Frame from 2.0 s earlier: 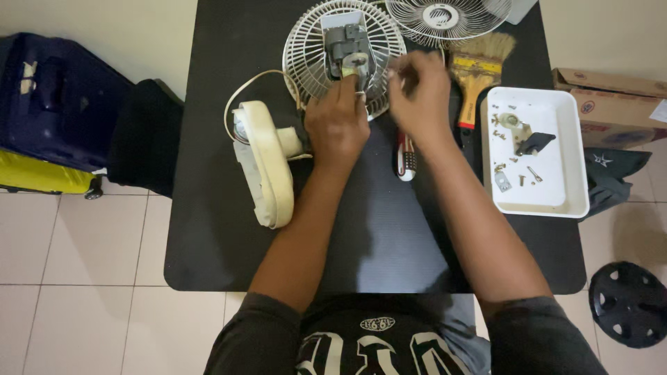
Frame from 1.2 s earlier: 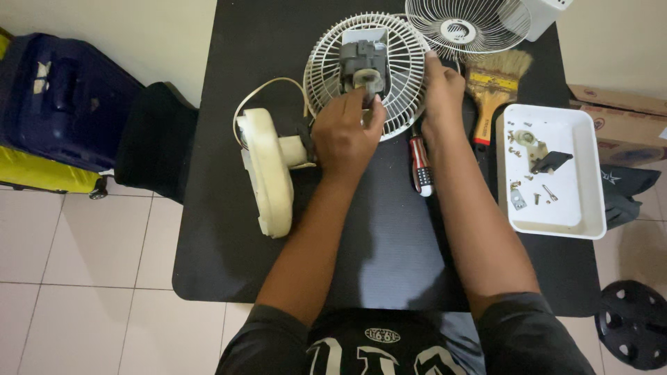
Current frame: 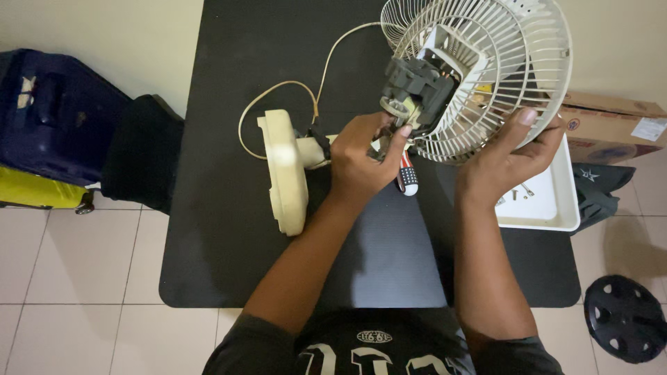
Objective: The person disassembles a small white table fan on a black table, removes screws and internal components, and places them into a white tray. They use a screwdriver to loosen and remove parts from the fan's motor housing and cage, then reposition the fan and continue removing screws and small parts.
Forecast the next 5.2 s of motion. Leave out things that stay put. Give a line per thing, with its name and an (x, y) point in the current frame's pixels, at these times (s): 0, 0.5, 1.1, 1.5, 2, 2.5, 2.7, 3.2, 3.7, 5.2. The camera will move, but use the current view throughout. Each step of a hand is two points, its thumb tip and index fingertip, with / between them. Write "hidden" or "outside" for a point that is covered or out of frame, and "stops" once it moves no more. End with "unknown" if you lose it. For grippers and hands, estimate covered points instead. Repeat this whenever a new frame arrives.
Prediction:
white table fan with exposed motor: (414, 94) (409, 94) (400, 94) (387, 91) (382, 83) (371, 84) (375, 81) (380, 81) (368, 79) (364, 78)
screwdriver with flag-pattern handle: (406, 172) (406, 172) (406, 172) (406, 172) (406, 172) (406, 172) (406, 172) (469, 161) (470, 145) (439, 102)
left hand: (404, 127)/(390, 118) (403, 126)/(392, 119) (384, 116)/(378, 112) (377, 111)/(369, 111) (383, 107)/(375, 106) (375, 103)/(367, 101) (376, 99)/(367, 97) (380, 101)/(370, 98) (369, 97)/(358, 93) (370, 100)/(362, 97)
right hand: (531, 112)/(525, 109) (527, 110)/(523, 107) (496, 105)/(486, 114) (475, 100)/(461, 110) (460, 89)/(454, 92) (439, 95)/(443, 100) (434, 121)/(445, 125) (410, 171)/(422, 161) (443, 153)/(456, 150) (416, 120)/(417, 102)

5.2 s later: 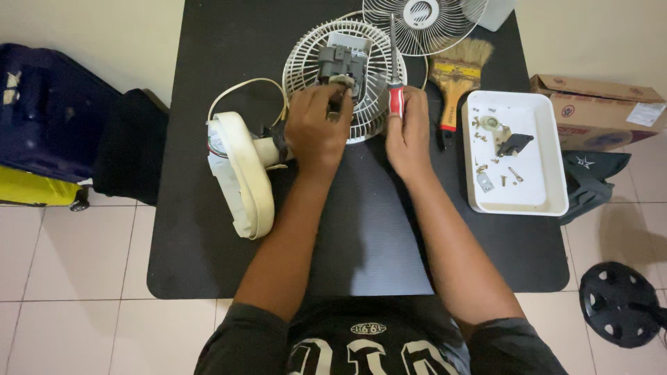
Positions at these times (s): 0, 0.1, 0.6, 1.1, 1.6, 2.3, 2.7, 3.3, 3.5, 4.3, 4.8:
white table fan with exposed motor: (340, 71) (339, 70) (338, 73) (337, 70) (337, 71) (339, 69) (343, 68) (349, 68) (350, 70) (358, 77) (362, 76)
screwdriver with flag-pattern handle: (396, 92) (395, 91) (377, 114) (347, 155) (350, 156) (337, 160) (336, 158) (339, 153) (343, 156) stops
left hand: (347, 93)/(338, 91) (346, 94)/(338, 91) (343, 95)/(337, 94) (335, 96)/(336, 90) (340, 95)/(338, 92) (349, 100)/(340, 90) (346, 103)/(342, 86) (336, 94)/(342, 82) (342, 104)/(340, 92) (348, 108)/(347, 102) (348, 106)/(346, 105)
right hand: (397, 113)/(397, 95) (395, 111)/(396, 99) (384, 127)/(385, 130) (353, 160)/(357, 159) (354, 163)/(357, 163) (344, 159)/(337, 163) (346, 156)/(334, 163) (342, 159)/(342, 161) (349, 161)/(345, 163) (343, 164)/(354, 171) (349, 162)/(338, 166)

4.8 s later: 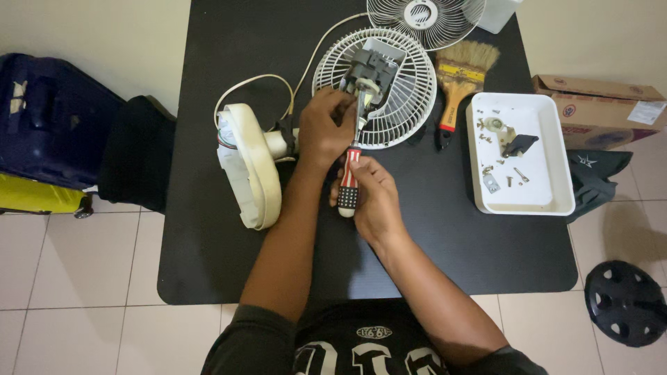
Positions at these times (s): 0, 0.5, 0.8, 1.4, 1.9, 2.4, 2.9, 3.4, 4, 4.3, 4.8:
white table fan with exposed motor: (367, 76) (368, 75) (366, 74) (366, 77) (369, 79) (367, 80) (369, 80) (354, 74) (334, 63) stops
screwdriver with flag-pattern handle: (353, 154) (354, 157) (353, 155) (369, 162) (393, 162) (380, 162) (386, 163) (402, 152) (385, 131) (383, 141) (378, 141)
left hand: (354, 106)/(352, 105) (367, 107)/(354, 108) (351, 101)/(352, 101) (362, 117)/(357, 108) (369, 114)/(359, 101) (365, 117)/(360, 107) (368, 113)/(362, 106) (359, 103)/(345, 104) (348, 92)/(335, 86) (354, 94)/(344, 94) (352, 98)/(342, 96)
right hand: (356, 161)/(345, 165) (360, 161)/(350, 165) (361, 164)/(341, 162) (379, 172)/(360, 173) (399, 173)/(381, 171) (378, 172)/(377, 169) (388, 173)/(378, 166) (403, 162)/(391, 157) (382, 145)/(383, 134) (384, 157)/(379, 146) (379, 155)/(376, 143)

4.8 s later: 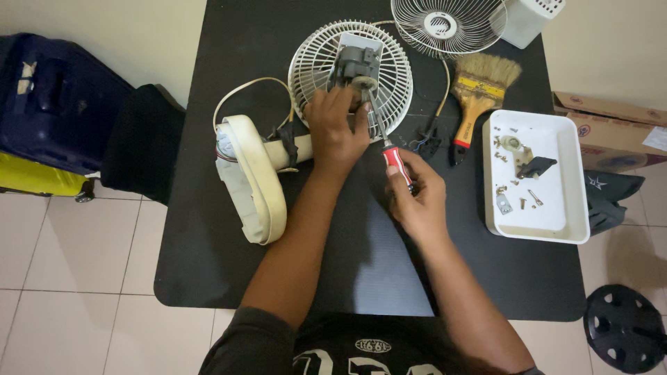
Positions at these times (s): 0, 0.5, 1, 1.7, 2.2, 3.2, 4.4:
screwdriver with flag-pattern handle: (391, 153) (377, 155) (380, 156) (380, 155) (374, 155) stops
left hand: (367, 106)/(357, 104) (364, 107)/(356, 104) (366, 104)/(357, 101) (369, 104)/(357, 100) (366, 105)/(357, 100) (368, 99)/(357, 63) (367, 100)/(362, 72)
right hand: (390, 168)/(388, 154) (382, 165)/(368, 169) (371, 169)/(386, 166) (377, 160)/(387, 165) (370, 157)/(371, 167) (376, 155)/(374, 166) (384, 165)/(364, 170)

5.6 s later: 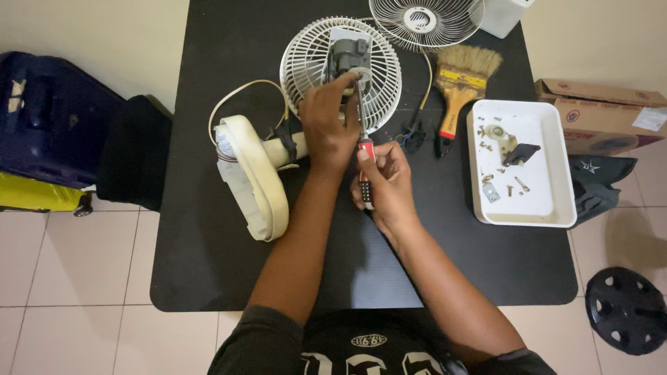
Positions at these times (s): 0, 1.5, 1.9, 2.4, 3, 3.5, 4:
screwdriver with flag-pattern handle: (366, 147) (365, 149) (363, 150) (363, 149) (369, 149) (375, 152) (382, 151)
left hand: (354, 97)/(352, 74) (351, 95)/(354, 68) (352, 96)/(355, 69) (350, 97)/(354, 68) (350, 97)/(355, 68) (351, 90)/(349, 69) (346, 83)/(346, 68)
right hand: (364, 152)/(369, 159) (364, 155)/(368, 158) (358, 157)/(364, 160) (361, 157)/(364, 158) (361, 157)/(372, 157) (374, 158)/(384, 158) (381, 157)/(390, 155)

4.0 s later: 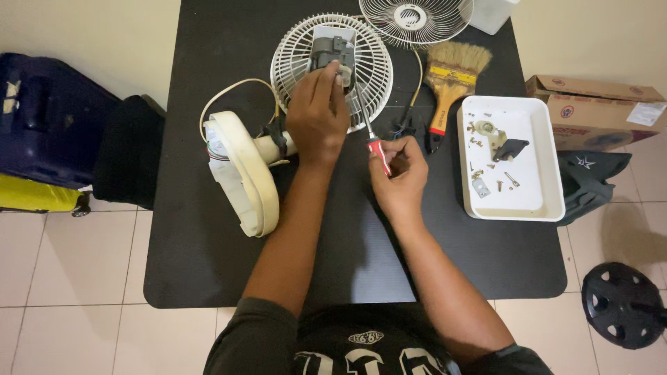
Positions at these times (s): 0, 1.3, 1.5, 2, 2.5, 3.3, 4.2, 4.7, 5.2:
screwdriver with flag-pattern handle: (375, 147) (553, 98) (548, 109) (540, 117) (536, 115) stops
left hand: (337, 78)/(336, 64) (482, 150)/(488, 142) (486, 156)/(489, 151) (490, 124)/(485, 117) (478, 128)/(498, 122) (483, 128)/(493, 125) (472, 152)/(480, 147) (475, 166)/(475, 162) (498, 156)/(503, 145)
right hand: (374, 153)/(383, 151) (555, 103)/(557, 110) (546, 113)/(551, 119) (538, 118)/(547, 120) (534, 120)/(545, 117) stops

